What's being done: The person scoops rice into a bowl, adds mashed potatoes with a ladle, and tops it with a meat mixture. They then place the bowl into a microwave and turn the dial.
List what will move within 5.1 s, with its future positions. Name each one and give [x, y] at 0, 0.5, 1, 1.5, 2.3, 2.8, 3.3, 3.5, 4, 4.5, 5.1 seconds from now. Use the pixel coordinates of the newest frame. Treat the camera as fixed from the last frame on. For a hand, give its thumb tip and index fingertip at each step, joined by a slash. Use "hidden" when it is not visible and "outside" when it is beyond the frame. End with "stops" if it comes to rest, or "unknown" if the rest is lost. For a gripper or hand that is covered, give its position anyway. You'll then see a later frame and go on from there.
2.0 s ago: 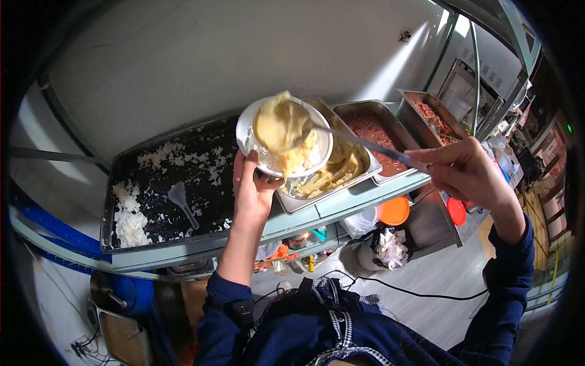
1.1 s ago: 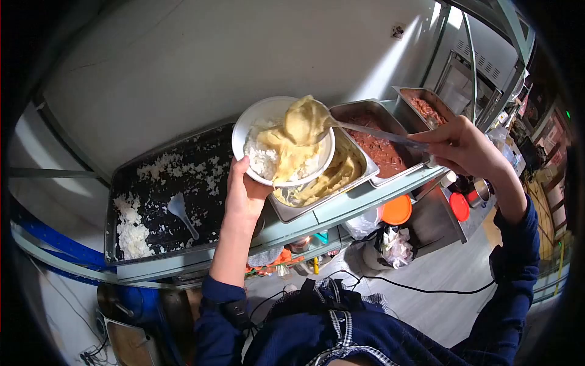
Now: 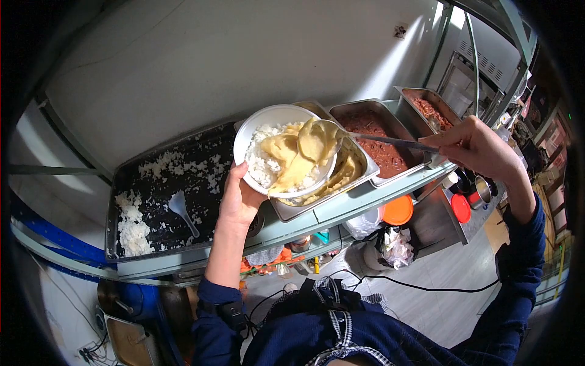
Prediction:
white plastic bowl: [284, 151] [296, 164] [301, 176] [239, 164] [251, 157] [248, 154] [288, 146] [294, 146] [302, 145] [306, 150] [305, 151]
long metal mashed potato ladle: [373, 138] [364, 94] [361, 129] [367, 110] [328, 191] [358, 106] [356, 167] [369, 159] [381, 145] [392, 133] [387, 147]
left hand: [243, 162]/[257, 150] [252, 170]/[272, 157] [254, 178]/[270, 167] [199, 187]/[219, 170] [225, 184]/[233, 171] [217, 182]/[223, 167] [242, 148]/[261, 146] [249, 144]/[268, 143] [260, 143]/[278, 141] [262, 146]/[280, 147] [265, 146]/[283, 145]
right hand: [445, 152]/[425, 140] [450, 120]/[430, 108] [437, 146]/[415, 133] [418, 130]/[403, 118] [360, 188]/[346, 196] [416, 149]/[398, 129] [426, 215]/[410, 188] [432, 210]/[416, 183] [441, 202]/[427, 171] [460, 193]/[445, 163] [462, 190]/[443, 167]

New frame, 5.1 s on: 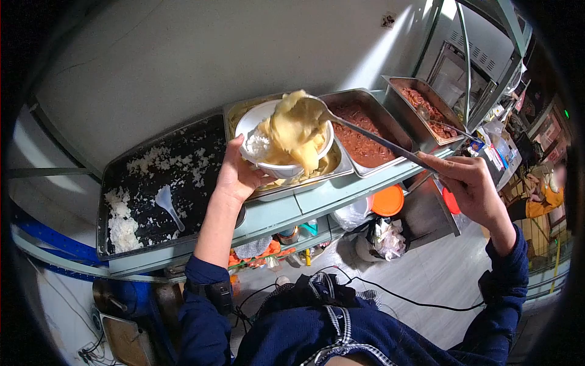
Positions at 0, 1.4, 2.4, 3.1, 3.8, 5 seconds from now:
white plastic bowl: [283, 140] [237, 115] [268, 132] [278, 144] [285, 160] [284, 168]
long metal mashed potato ladle: [364, 133] [365, 144] [337, 121] [366, 116] [356, 128] [344, 107]
left hand: [241, 136]/[262, 135] [210, 133]/[207, 130] [220, 133]/[241, 133] [227, 140]/[247, 137] [232, 147]/[255, 142] [231, 158]/[252, 152]
right hand: [447, 178]/[426, 153] [423, 183]/[405, 168] [426, 134]/[401, 124] [440, 127]/[420, 117] [442, 155]/[414, 135] [435, 165]/[404, 129]

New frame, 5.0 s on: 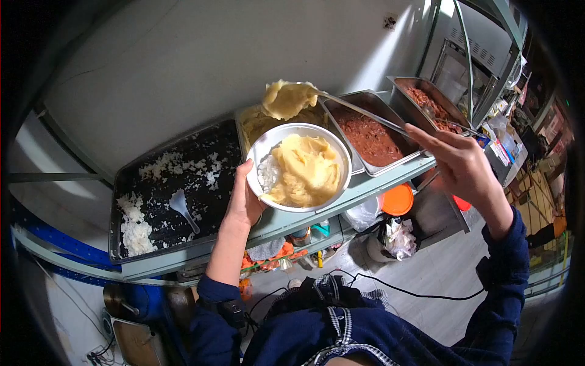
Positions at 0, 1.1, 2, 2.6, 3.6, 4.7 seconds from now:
white plastic bowl: [299, 167] [291, 174] [376, 192] [497, 247] [472, 166] [438, 141]
long metal mashed potato ladle: [355, 108] [359, 81] [353, 156] stops
metal meat ladle: [448, 122] [448, 122] [448, 122] [448, 122] [448, 122] [440, 110]
left hand: [249, 159]/[268, 153] [237, 167]/[262, 159] [349, 239]/[341, 198] [483, 245]/[483, 238] [477, 174]/[456, 159] [450, 160]/[427, 146]
right hand: [441, 158]/[410, 125] [426, 140]/[409, 117] [435, 231]/[408, 201] [509, 257]/[500, 252] [485, 145]/[486, 139] [466, 115]/[464, 110]

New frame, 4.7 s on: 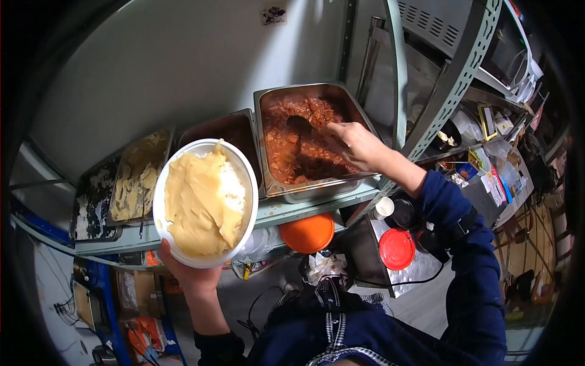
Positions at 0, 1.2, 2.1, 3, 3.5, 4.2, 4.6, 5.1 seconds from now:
white plastic bowl: [206, 203] [249, 143] [251, 145] [217, 149] [218, 149] [231, 142] [236, 142] [230, 144]
metal meat ladle: [320, 134] [364, 87] [301, 117] [349, 137] [339, 133] [364, 95] [308, 111] [292, 144]
left hand: [158, 242]/[185, 209] [231, 172]/[236, 165] [228, 180]/[239, 165] [206, 191]/[205, 168] [208, 188]/[208, 168] [222, 175]/[221, 164] [227, 171]/[229, 163] [221, 176]/[224, 158]
right hand: [333, 145]/[331, 135] [418, 65]/[405, 74] [333, 188]/[336, 171] [362, 157]/[359, 146] [361, 121]/[355, 129] [410, 83]/[400, 92] [325, 126]/[325, 124] [312, 210]/[313, 195]

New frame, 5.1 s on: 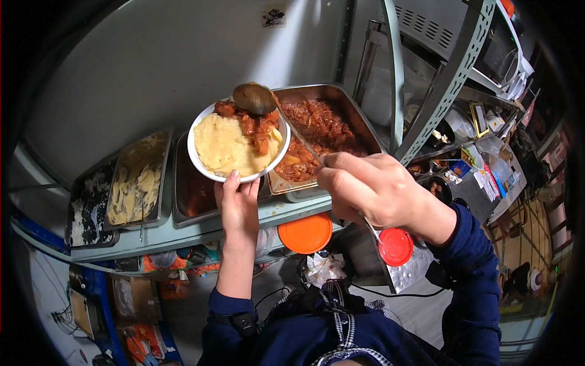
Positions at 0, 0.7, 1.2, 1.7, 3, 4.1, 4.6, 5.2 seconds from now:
white plastic bowl: [239, 141] [231, 146] [233, 149] [234, 149] [238, 146] [249, 150] [220, 170] [219, 169]
metal meat ladle: [302, 140] [360, 133] [347, 138] [328, 144] [341, 104] [329, 139] [357, 126] [325, 125]
left hand: [231, 172]/[230, 156] [212, 182]/[217, 170] [215, 184]/[219, 171] [215, 182]/[221, 171] [220, 173]/[228, 164] [224, 179]/[234, 165] [197, 216]/[199, 185] [191, 207]/[200, 183]
right hand: [331, 199]/[334, 183] [368, 155]/[369, 147] [367, 131]/[364, 138] [338, 157]/[338, 149] [398, 85]/[384, 99] [370, 178]/[377, 171] [389, 117]/[383, 125] [335, 138]/[337, 133]

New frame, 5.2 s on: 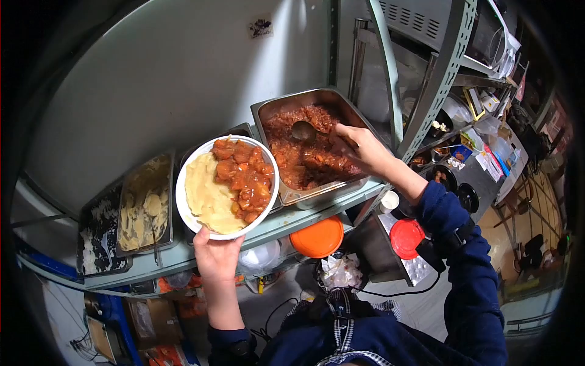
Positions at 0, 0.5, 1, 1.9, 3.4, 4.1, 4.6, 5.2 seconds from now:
white plastic bowl: [228, 188] [216, 187] [223, 175] [230, 171] [476, 271] [546, 217] [543, 156] [532, 125]
metal meat ladle: [327, 133] [296, 126] [311, 127] [301, 142] [480, 219] hidden hidden hidden
white microwave door with dark window: [494, 38] [494, 38] [494, 38] [494, 38] [494, 38] [494, 38] [492, 39] [503, 47]
left hand: [205, 229]/[210, 203] [196, 226]/[206, 205] [203, 210]/[211, 194] [209, 200]/[220, 190] [466, 301]/[457, 262] [546, 215]/[539, 211] [507, 61]/[508, 50] [528, 74]/[522, 67]
right hand: [338, 144]/[340, 138] [307, 136]/[308, 130] [326, 115]/[325, 119] [362, 179]/[356, 175] [502, 290]/[481, 279] [552, 233]/[543, 225] [553, 168]/[543, 162] [540, 131]/[529, 128]

